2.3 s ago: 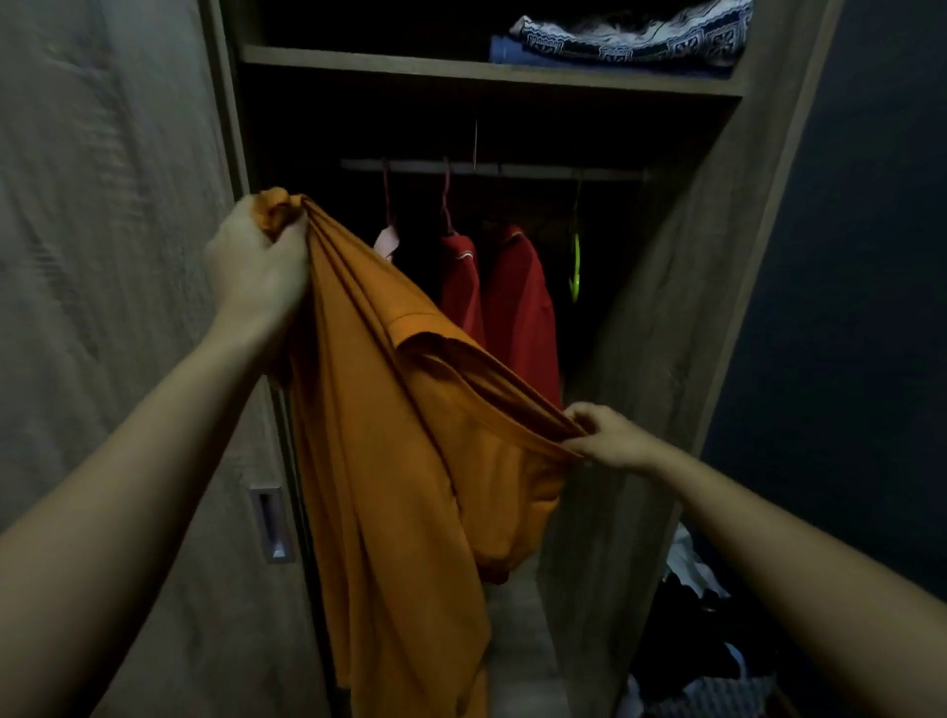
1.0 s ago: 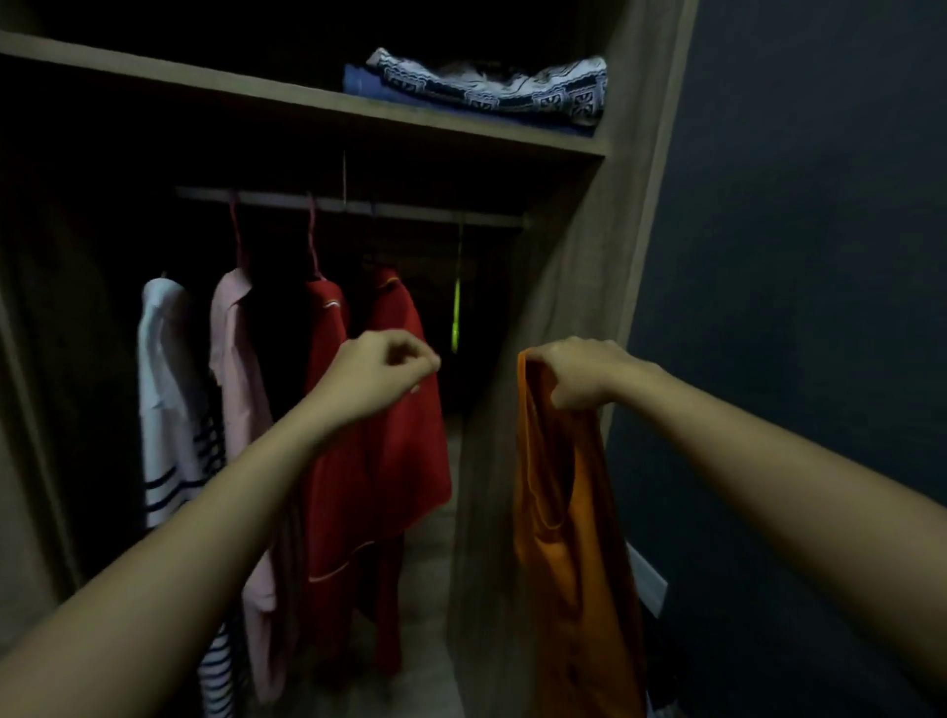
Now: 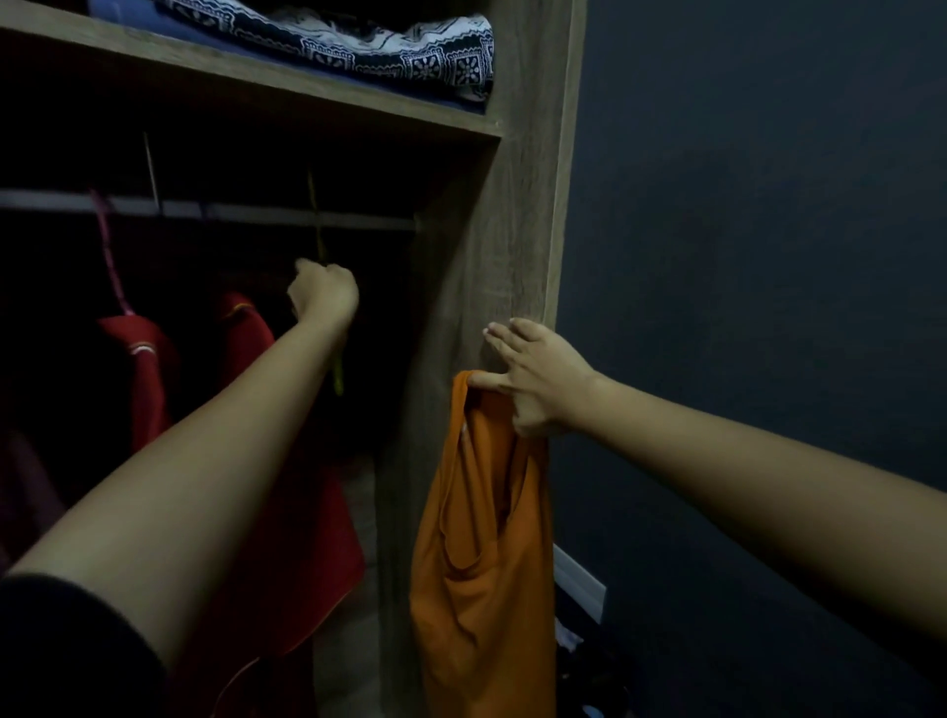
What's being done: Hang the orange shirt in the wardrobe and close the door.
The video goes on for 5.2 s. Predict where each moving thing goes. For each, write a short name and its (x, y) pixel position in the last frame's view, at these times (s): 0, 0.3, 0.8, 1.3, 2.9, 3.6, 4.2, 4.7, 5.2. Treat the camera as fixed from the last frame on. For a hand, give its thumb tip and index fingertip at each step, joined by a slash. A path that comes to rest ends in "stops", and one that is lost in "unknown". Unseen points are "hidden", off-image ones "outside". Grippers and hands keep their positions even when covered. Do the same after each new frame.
orange shirt: (485, 570) (466, 591) (403, 694) outside outside hidden hidden hidden outside
lime green hanger: (331, 303) (306, 361) (52, 658) (15, 686) outside outside outside outside outside
left hand: (315, 273)/(305, 272) (255, 360)/(263, 355) outside outside outside unknown
right hand: (493, 411)/(452, 364) (486, 411)/(446, 357) (409, 499)/(343, 397) (106, 606)/(135, 483) (270, 537)/(277, 595) (257, 600)/(259, 586) unknown

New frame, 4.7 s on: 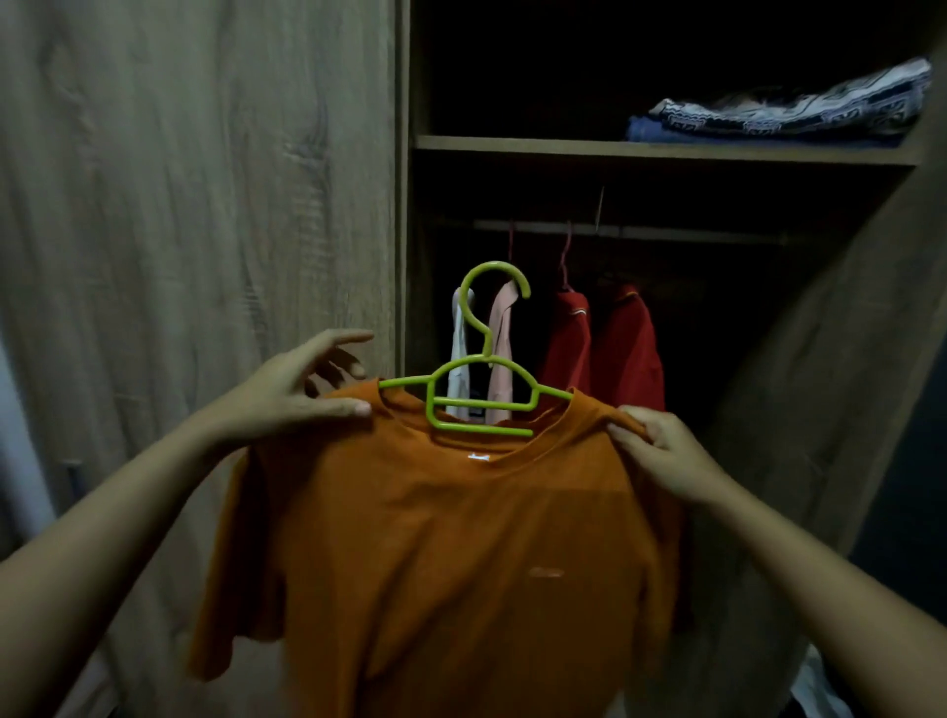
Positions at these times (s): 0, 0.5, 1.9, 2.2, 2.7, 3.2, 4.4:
orange shirt: (459, 563) (518, 558) (739, 448) (757, 405) (721, 414) (743, 434) (743, 434)
lime green hanger: (482, 394) (550, 376) (748, 301) (731, 266) (698, 282) (695, 279) hidden
left hand: (368, 411)/(379, 344) (411, 384)/(379, 419) (675, 329)/(630, 299) (675, 332)/(642, 294) (675, 333)/(642, 299) (594, 324)/(566, 301) (390, 438)/(396, 401)
right hand: (599, 422)/(597, 448) (648, 415)/(655, 395) (750, 316)/(756, 303) (736, 290)/(725, 277) (708, 307)/(697, 306) (649, 332)/(652, 312) (385, 616)/(385, 589)

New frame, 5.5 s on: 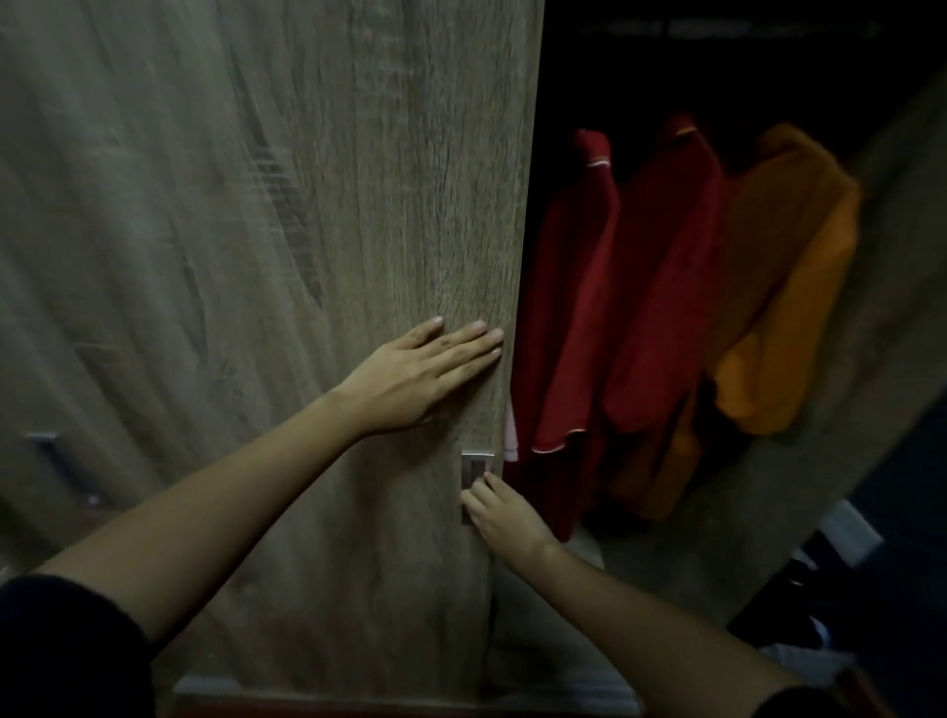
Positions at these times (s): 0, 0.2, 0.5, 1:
wooden sliding wardrobe door: (296, 340) (410, 323) (562, 308) (700, 321)
left hand: (456, 383)/(500, 338) (555, 384)/(599, 340) (691, 394)/(733, 347) (816, 401)/(860, 349)
right hand: (486, 522)/(461, 494) (575, 532)/(545, 497) (685, 544)/(653, 501) (787, 547)/(755, 498)

